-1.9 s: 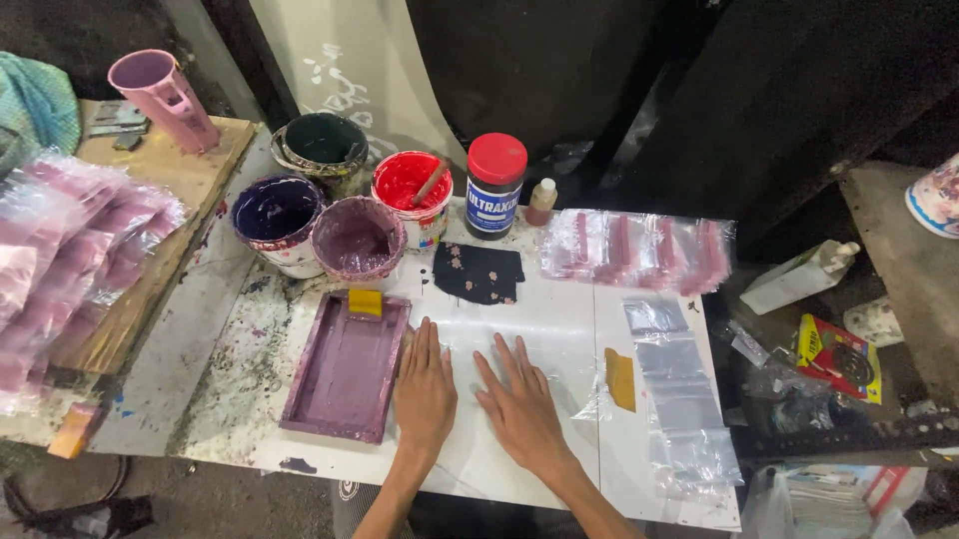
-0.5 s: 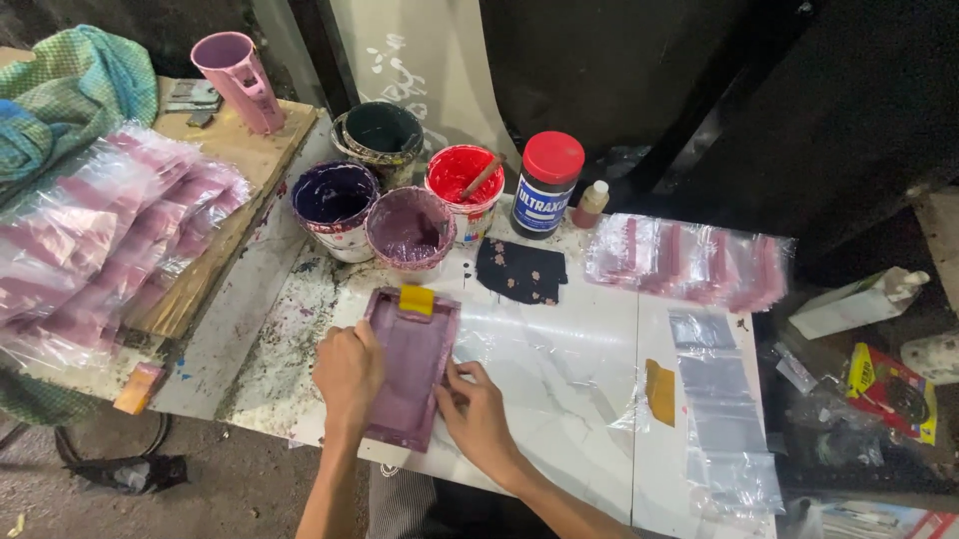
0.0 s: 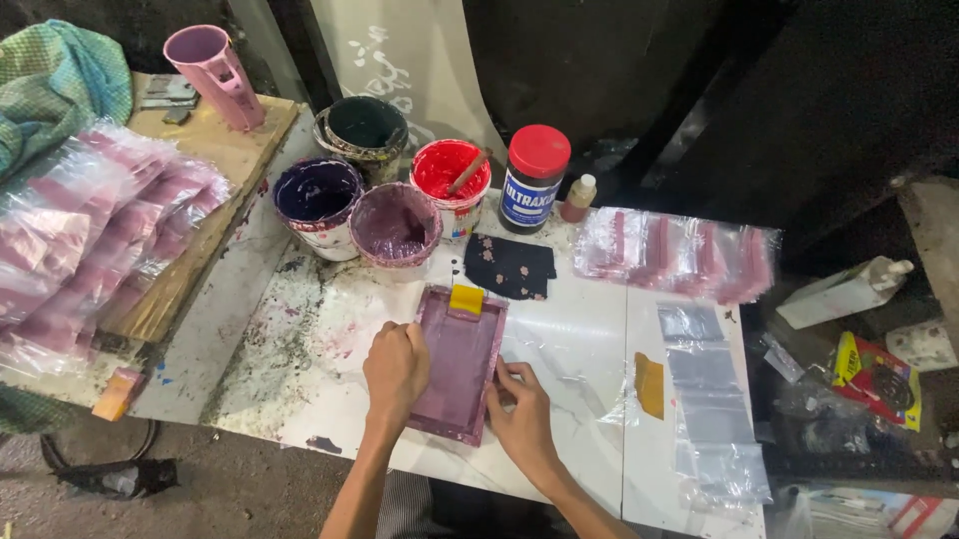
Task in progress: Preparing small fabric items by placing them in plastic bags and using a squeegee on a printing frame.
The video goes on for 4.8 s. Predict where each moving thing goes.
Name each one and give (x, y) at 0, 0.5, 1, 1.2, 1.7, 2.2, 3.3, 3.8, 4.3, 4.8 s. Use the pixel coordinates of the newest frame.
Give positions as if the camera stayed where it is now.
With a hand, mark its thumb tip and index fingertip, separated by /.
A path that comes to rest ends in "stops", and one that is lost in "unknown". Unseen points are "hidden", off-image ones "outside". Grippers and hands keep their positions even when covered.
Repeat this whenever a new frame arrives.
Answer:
small yellow squeegee: (466, 299) (466, 299) (466, 299) (466, 299) (466, 299) (466, 299) (463, 314) (460, 342) (444, 398) (455, 338)
left hand: (407, 330)/(417, 356) (409, 332)/(421, 357) (400, 340)/(404, 367) (401, 341)/(410, 363) (403, 344)/(413, 366) (404, 343)/(413, 365) (406, 440)/(417, 343) stops
right hand: (485, 385)/(490, 357) (487, 383)/(497, 354) (502, 374)/(503, 350) (523, 361)/(514, 343) (515, 362)/(503, 340) (512, 361)/(501, 339) (463, 318)/(458, 317) (462, 351)/(458, 351) (452, 413)/(449, 407) (458, 343)/(456, 339)

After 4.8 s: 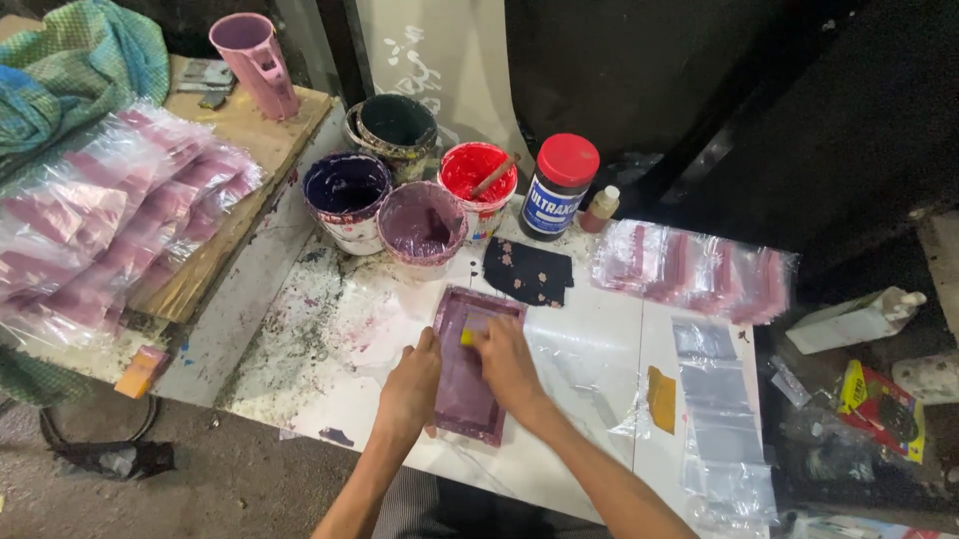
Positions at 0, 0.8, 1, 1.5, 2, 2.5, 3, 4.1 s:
small yellow squeegee: (474, 338) (467, 323) (457, 380) (485, 325) (468, 387) (472, 351) (479, 346) (463, 394)
left hand: (423, 440)/(431, 350) (434, 437)/(434, 333) (431, 436)/(437, 332) (420, 425)/(445, 330) (421, 401)/(447, 330) (418, 391)/(452, 324) (422, 392)/(456, 325) (418, 414)/(446, 302)
right hand: (476, 344)/(474, 339) (473, 328)/(465, 322) (456, 393)/(468, 399) (481, 327)/(484, 333) (470, 396)/(464, 392) (478, 358)/(472, 358) (476, 357)/(477, 361) (471, 405)/(467, 400)

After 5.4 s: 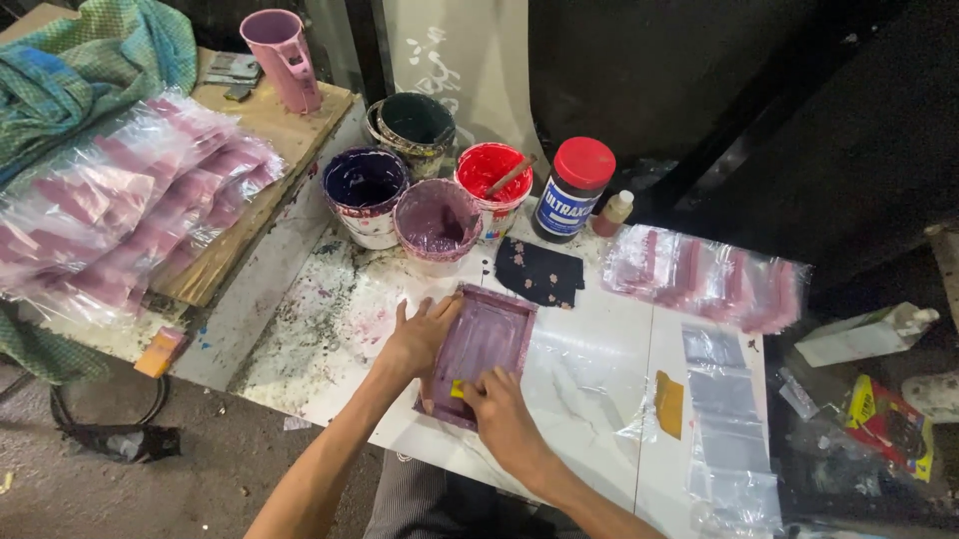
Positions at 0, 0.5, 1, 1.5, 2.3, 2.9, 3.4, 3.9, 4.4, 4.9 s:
small yellow squeegee: (463, 389) (470, 366) (495, 320) (475, 388) (477, 374) (498, 301) (516, 300) stops
left hand: (428, 404)/(460, 297) (420, 397)/(462, 304) (420, 393)/(461, 306) (430, 398)/(460, 298) (427, 401)/(459, 299) (419, 396)/(461, 306) (452, 339)/(445, 311) (451, 341)/(445, 335) stops
right hand: (467, 400)/(462, 384) (471, 375)/(469, 381) (494, 322)/(493, 328) (491, 400)/(467, 389) (480, 383)/(471, 387) (496, 304)/(496, 295) (553, 322)/(545, 318) (537, 385)/(536, 361) stops

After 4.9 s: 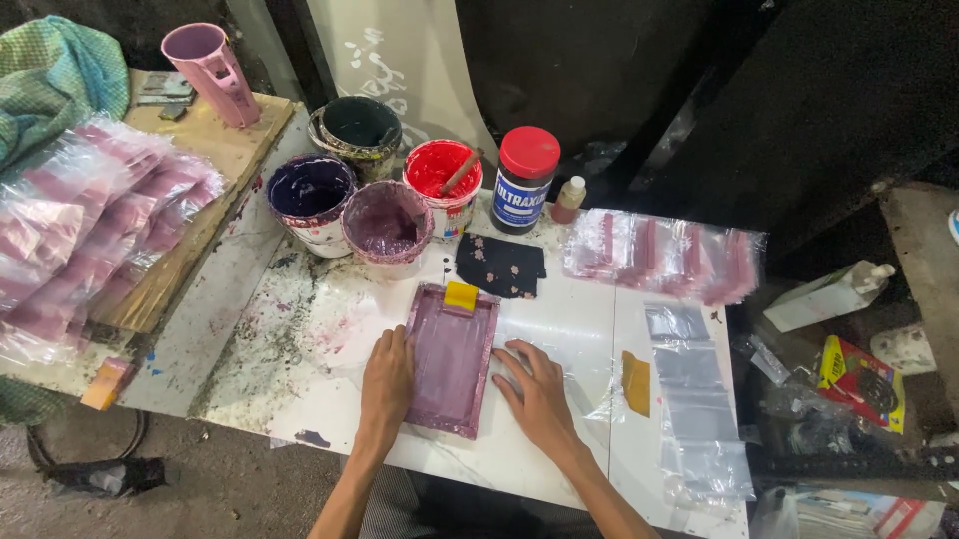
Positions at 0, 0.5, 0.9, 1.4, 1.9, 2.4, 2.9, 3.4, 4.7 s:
purple screen printing frame: (448, 359) (448, 359) (448, 359) (448, 359) (447, 360) (448, 359) (447, 359) (454, 351) (511, 363)
left hand: (411, 342)/(407, 331) (410, 343)/(407, 331) (411, 343)/(407, 330) (410, 342)/(408, 333) (409, 342)/(406, 332) (409, 342)/(407, 333) (407, 339)/(409, 335) (413, 331)/(411, 321) (418, 356)/(427, 352)
right hand: (496, 379)/(495, 352) (497, 379)/(495, 351) (496, 380)/(495, 352) (495, 379)/(495, 351) (496, 379)/(495, 350) (495, 380)/(495, 349) (496, 380)/(495, 349) (516, 367)/(505, 343) (548, 373)/(546, 374)

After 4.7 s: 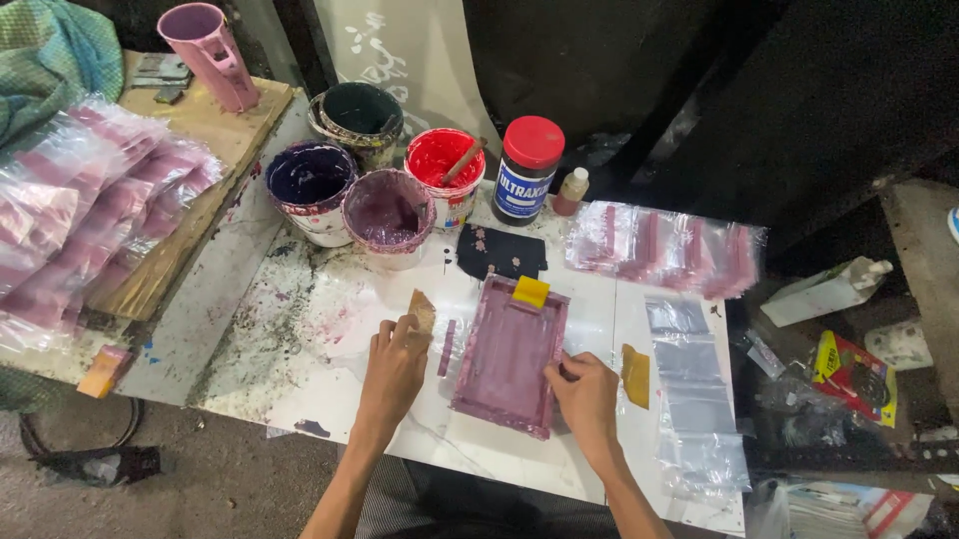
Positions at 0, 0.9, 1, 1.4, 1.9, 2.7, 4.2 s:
purple screen printing frame: (511, 355) (492, 359) stops
small yellow squeegee: (530, 292) (530, 292) (530, 292) (530, 292) (530, 292) (530, 292) (511, 295)
left hand: (417, 348)/(426, 344) (416, 349)/(430, 332) (415, 348)/(430, 332) (420, 346)/(435, 325) (437, 349)/(455, 331) (443, 350)/(457, 329) (471, 431)/(460, 338)
right hand: (548, 365)/(546, 366) (526, 364)/(528, 361) (525, 364)/(529, 358) (525, 364)/(529, 355) (541, 356)/(545, 342) (546, 360)/(541, 341) (521, 300)/(517, 279)

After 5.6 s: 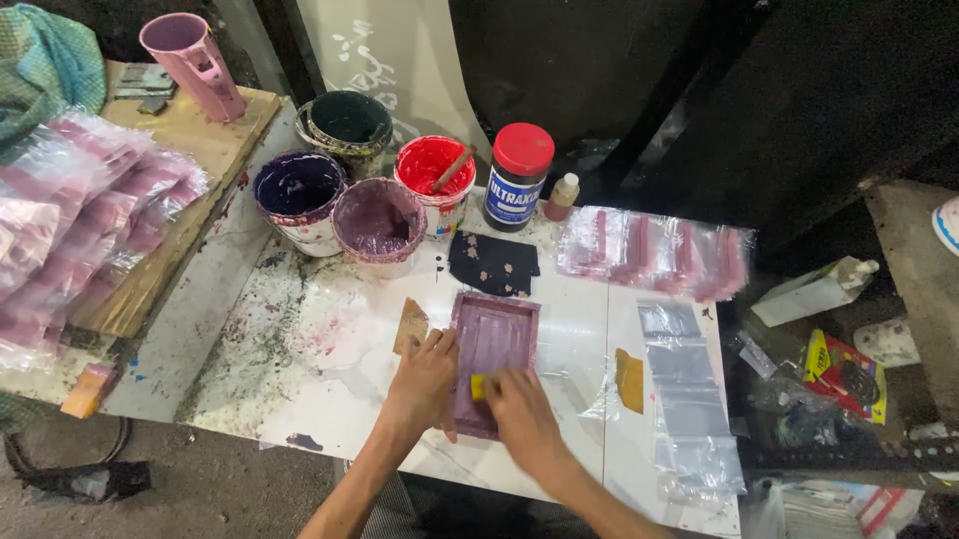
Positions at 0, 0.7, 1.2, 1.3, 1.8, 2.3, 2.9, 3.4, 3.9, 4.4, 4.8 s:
small yellow squeegee: (484, 388) (469, 349) (494, 361) (494, 338) (500, 329) (494, 333) (483, 401) (497, 313) (489, 362) (485, 414) (490, 413)
right hand: (494, 400)/(485, 391) (472, 357)/(468, 354) (507, 359)/(492, 363) (503, 339)/(491, 341) (502, 336)/(499, 334) (498, 334)/(494, 337) (500, 410)/(484, 397) (497, 313)/(493, 315) (488, 369)/(485, 370) (501, 420)/(482, 411) (499, 418)/(484, 417)

